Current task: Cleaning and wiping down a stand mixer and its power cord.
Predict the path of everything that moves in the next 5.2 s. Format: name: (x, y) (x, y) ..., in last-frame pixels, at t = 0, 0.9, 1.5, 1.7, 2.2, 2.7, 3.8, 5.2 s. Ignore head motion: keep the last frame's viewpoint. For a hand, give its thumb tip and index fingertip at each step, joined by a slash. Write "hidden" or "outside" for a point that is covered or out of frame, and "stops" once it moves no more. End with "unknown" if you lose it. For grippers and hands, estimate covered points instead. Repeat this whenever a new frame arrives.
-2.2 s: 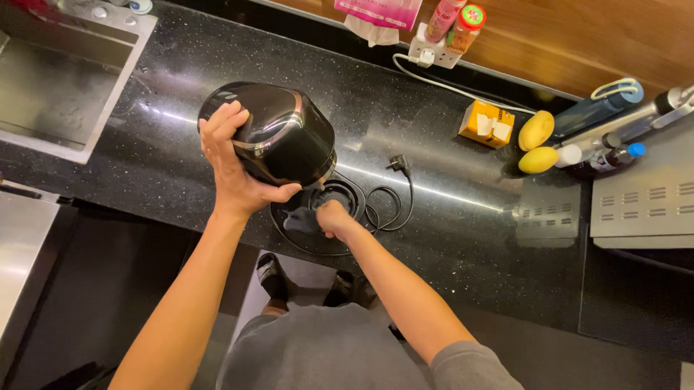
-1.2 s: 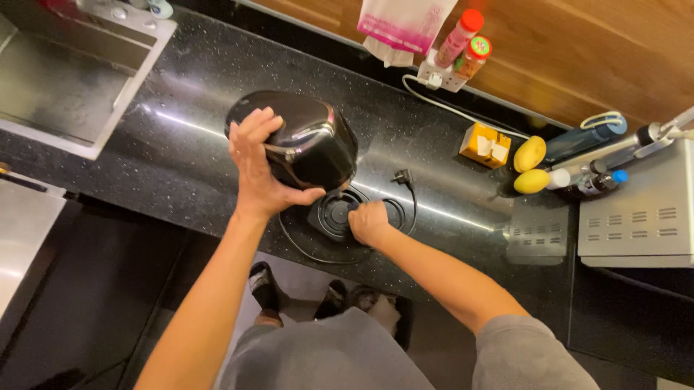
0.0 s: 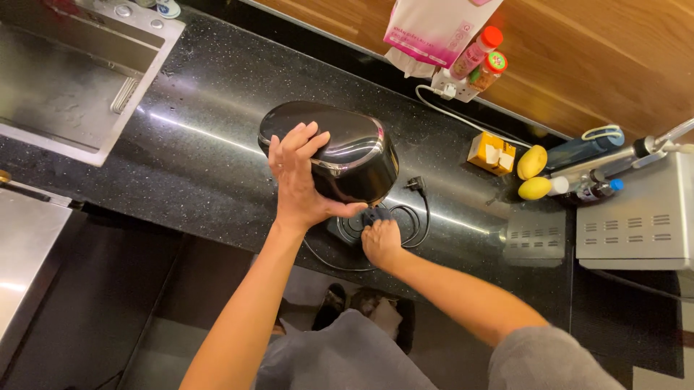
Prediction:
dark grey cloth: (376, 218) (380, 231) (366, 226) (377, 225) (377, 222) (383, 220) (375, 225) (370, 227)
right hand: (368, 236)/(375, 235) (358, 244)/(363, 241) (363, 235)/(374, 219) (363, 238)/(372, 229) (350, 232)/(360, 219) (352, 236)/(360, 226) (351, 242)/(358, 231) (356, 249)/(355, 234)

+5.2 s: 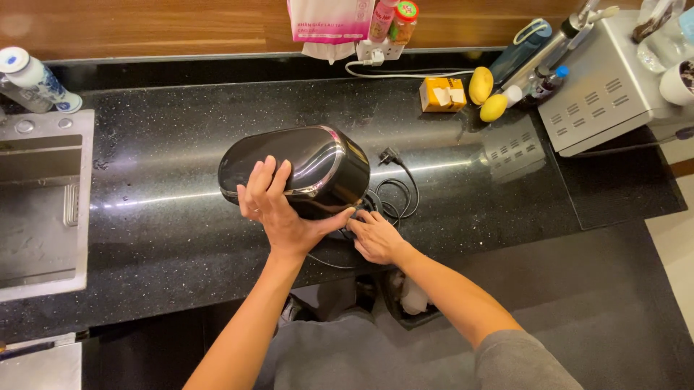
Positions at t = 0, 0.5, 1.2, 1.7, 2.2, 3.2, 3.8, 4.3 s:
right hand: (358, 241)/(350, 229) (360, 244)/(350, 228) (348, 235)/(357, 216) (342, 238)/(350, 224) (338, 233)/(348, 225) (338, 227)/(341, 221) (327, 221)/(332, 208) (337, 226)/(355, 217)

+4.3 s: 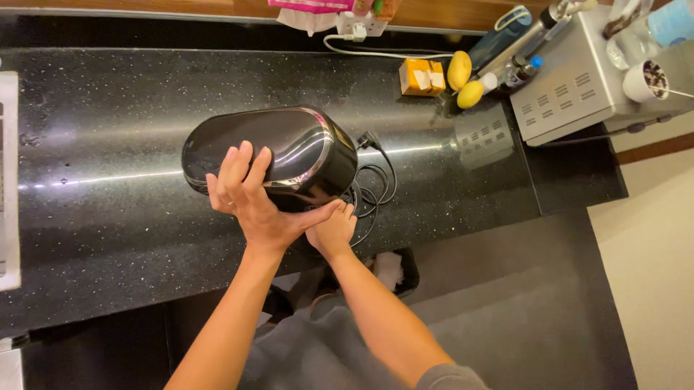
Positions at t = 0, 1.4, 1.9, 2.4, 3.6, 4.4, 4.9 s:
black stand mixer: (276, 165) (294, 161) (288, 164) (288, 166) (287, 171) stops
dark grey cloth: hidden (328, 208) (311, 217) (329, 199) (357, 184) (355, 224) (345, 189)
right hand: (313, 218)/(331, 209) (335, 213)/(328, 207) (315, 222)/(312, 208) (333, 214)/(327, 204) (349, 213)/(329, 203) (343, 243)/(337, 230) (351, 204)/(334, 191)

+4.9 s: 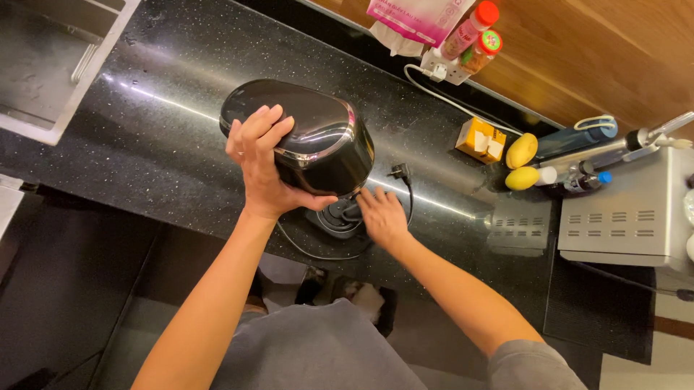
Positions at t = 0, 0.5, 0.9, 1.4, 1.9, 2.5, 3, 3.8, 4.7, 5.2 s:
black stand mixer: (306, 149) (308, 150) (311, 153) (315, 154) (324, 161) (325, 164) (335, 169) (337, 167) (334, 127) (334, 120)
dark grey cloth: (372, 199) (345, 210) (341, 210) (307, 231) (339, 179) (352, 200) (350, 214) (310, 256) (398, 164) (324, 184)
left hand: (341, 194)/(288, 123) (343, 196)/(290, 124) (343, 199)/(292, 124) (335, 209)/(287, 129) (337, 212)/(285, 131) (333, 213)/(283, 131) (333, 216)/(287, 133) (327, 214)/(289, 126) (328, 123)/(283, 48) (340, 102)/(283, 36)
right hand: (371, 216)/(362, 197) (351, 226)/(356, 211) (338, 224)/(345, 223) (309, 239)/(314, 214) (323, 201)/(337, 174) (350, 205)/(356, 193) (350, 217)/(369, 200) (322, 248)/(313, 243) (395, 158)/(402, 149) (328, 178)/(362, 173)

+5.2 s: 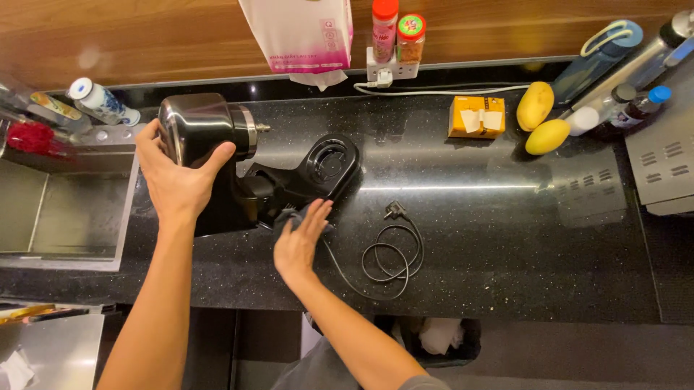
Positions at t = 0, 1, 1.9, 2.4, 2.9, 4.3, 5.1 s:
black stand mixer: (241, 165) (228, 156) (234, 142) (241, 143) (250, 168) stops
dark grey cloth: (293, 221) (279, 235) (337, 259) (448, 281) (499, 257) (619, 215) (487, 227)
black power cord with plug: (390, 256) (390, 256) (390, 243) (434, 257) (455, 234) (476, 192) (426, 164)
left hand: (233, 149)/(161, 123) (233, 143)/(154, 132) (301, 149)/(218, 115) (291, 156)/(215, 121) (289, 162)/(211, 123) (266, 198)/(269, 223) (393, 149)/(355, 196)
right hand: (294, 214)/(327, 198) (285, 243)/(288, 208) (326, 216)/(332, 232) (438, 285)/(455, 289) (487, 240)/(501, 253) (605, 216)/(617, 210) (481, 192)/(478, 191)

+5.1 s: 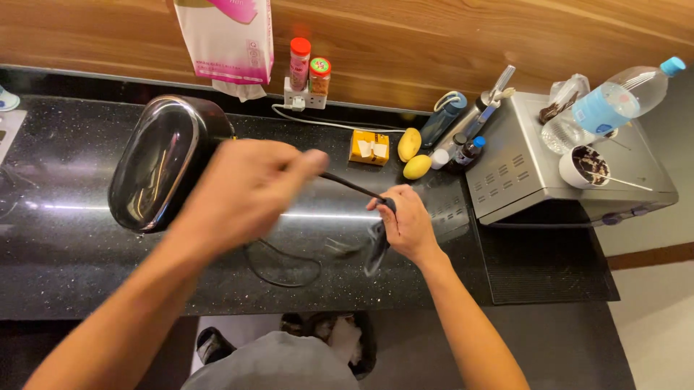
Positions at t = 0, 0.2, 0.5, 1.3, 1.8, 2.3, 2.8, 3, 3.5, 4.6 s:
dark grey cloth: (378, 236) (386, 218) (382, 226) (382, 221) (353, 229) (334, 221) (361, 220) (349, 229) (327, 254) (318, 248)
black power cord with plug: (336, 184) (302, 194) (300, 180) (328, 242) (324, 234) (309, 227) (317, 231) (317, 232) (312, 229) (299, 252)
left hand: (318, 159)/(285, 195) (249, 173)/(216, 216) (218, 182)/(209, 190) (315, 220)/(305, 239) (315, 234)/(320, 245) (325, 246)/(328, 243) (321, 250)/(327, 241) (318, 242)/(317, 250) (316, 248)/(310, 265) (292, 238)/(299, 259)
right hand: (375, 209)/(373, 209) (379, 207)/(380, 201) (387, 205)/(377, 209) (415, 191)/(394, 199) (380, 212)/(357, 204) (337, 227)/(327, 209) (375, 192)/(361, 186) (379, 206)/(370, 197) (335, 207)/(320, 220) (317, 220)/(317, 224)

